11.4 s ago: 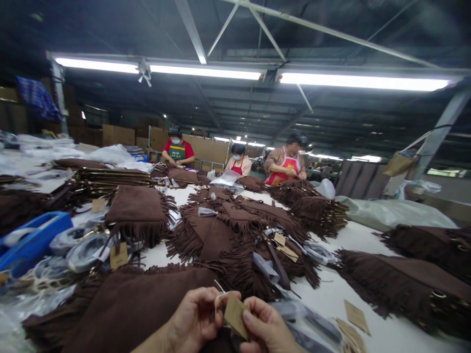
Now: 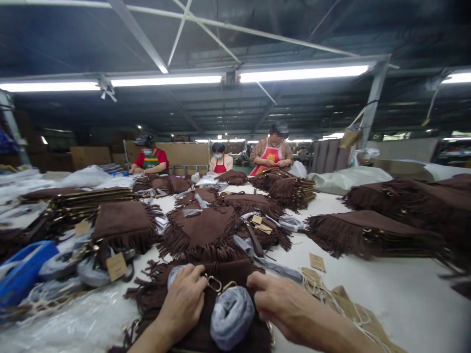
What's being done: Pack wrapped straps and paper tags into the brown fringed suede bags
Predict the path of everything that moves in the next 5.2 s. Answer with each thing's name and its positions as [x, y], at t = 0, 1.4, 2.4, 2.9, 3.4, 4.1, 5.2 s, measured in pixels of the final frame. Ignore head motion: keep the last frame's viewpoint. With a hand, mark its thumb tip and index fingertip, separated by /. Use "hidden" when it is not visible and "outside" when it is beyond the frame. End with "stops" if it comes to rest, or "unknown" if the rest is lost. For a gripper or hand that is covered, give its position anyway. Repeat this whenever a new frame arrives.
brown fringed suede bag: [202, 304] [195, 309] [198, 313] [207, 304] [197, 304] [200, 295] [203, 290]
coiled plastic-wrapped strap: [232, 316] [217, 325] [259, 335] hidden hidden hidden hidden
left hand: [197, 293]/[207, 292] [232, 275]/[228, 282] [245, 304]/[252, 281] [205, 292]/[200, 307] [226, 341]/[238, 340] [231, 309]/[244, 297] [231, 302]/[245, 286]

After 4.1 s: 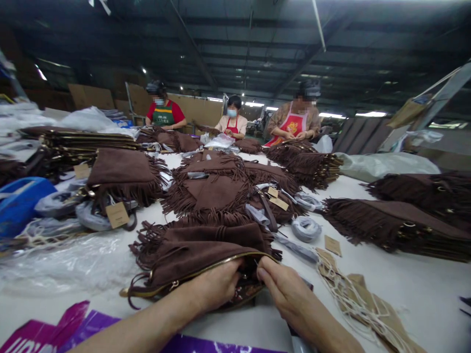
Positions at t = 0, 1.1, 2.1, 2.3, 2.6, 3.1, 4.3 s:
brown fringed suede bag: [206, 260] [210, 255] [209, 257] [207, 256] [202, 256] [199, 258] [198, 249]
left hand: [237, 275]/[251, 266] [237, 268]/[254, 256] [240, 256]/[248, 251] [241, 256]/[251, 250] [239, 254]/[249, 250] [236, 257]/[246, 253] [251, 262]/[240, 269]
right hand: [260, 269]/[264, 284] [255, 267]/[262, 283] [255, 276]/[260, 292] [251, 271]/[248, 285] [248, 265]/[242, 273] [253, 274]/[245, 272] [257, 247]/[252, 251]

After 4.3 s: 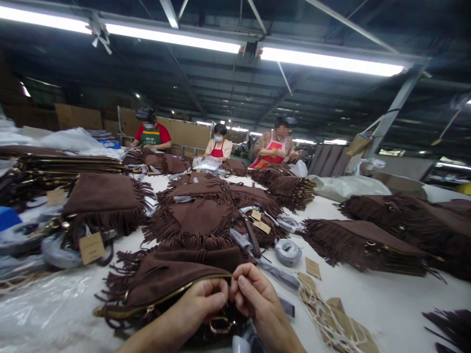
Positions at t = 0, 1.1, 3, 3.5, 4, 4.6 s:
brown fringed suede bag: [180, 284] [181, 289] [180, 295] [188, 301] [196, 302] [197, 306]
left hand: [233, 295]/[224, 304] [236, 309]/[230, 314] [233, 299]/[231, 315] [155, 311]/[181, 293] [161, 315]/[179, 313] [111, 330]/[138, 315]
right hand: [239, 277]/[235, 282] [237, 286]/[232, 296] [244, 328]/[227, 306] unknown

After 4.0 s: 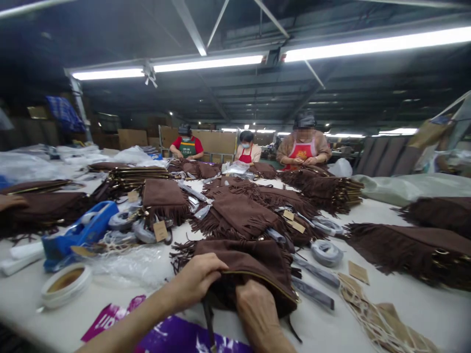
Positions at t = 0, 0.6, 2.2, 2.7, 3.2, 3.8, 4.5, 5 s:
brown fringed suede bag: [239, 275] [241, 276] [164, 189] [167, 198] stops
brown fringed suede bag: [237, 215] [237, 215] [237, 215] [237, 215] [247, 221] [270, 262] [277, 273] [263, 275]
left hand: [217, 275]/[228, 276] [187, 276]/[201, 273] [155, 172]/[155, 179] [163, 185]/[167, 183] [208, 234]/[218, 214] [216, 272]/[230, 250] [222, 277]/[230, 274] [220, 299]/[233, 287]
right hand: [245, 289]/[238, 292] [215, 294]/[216, 291] unknown

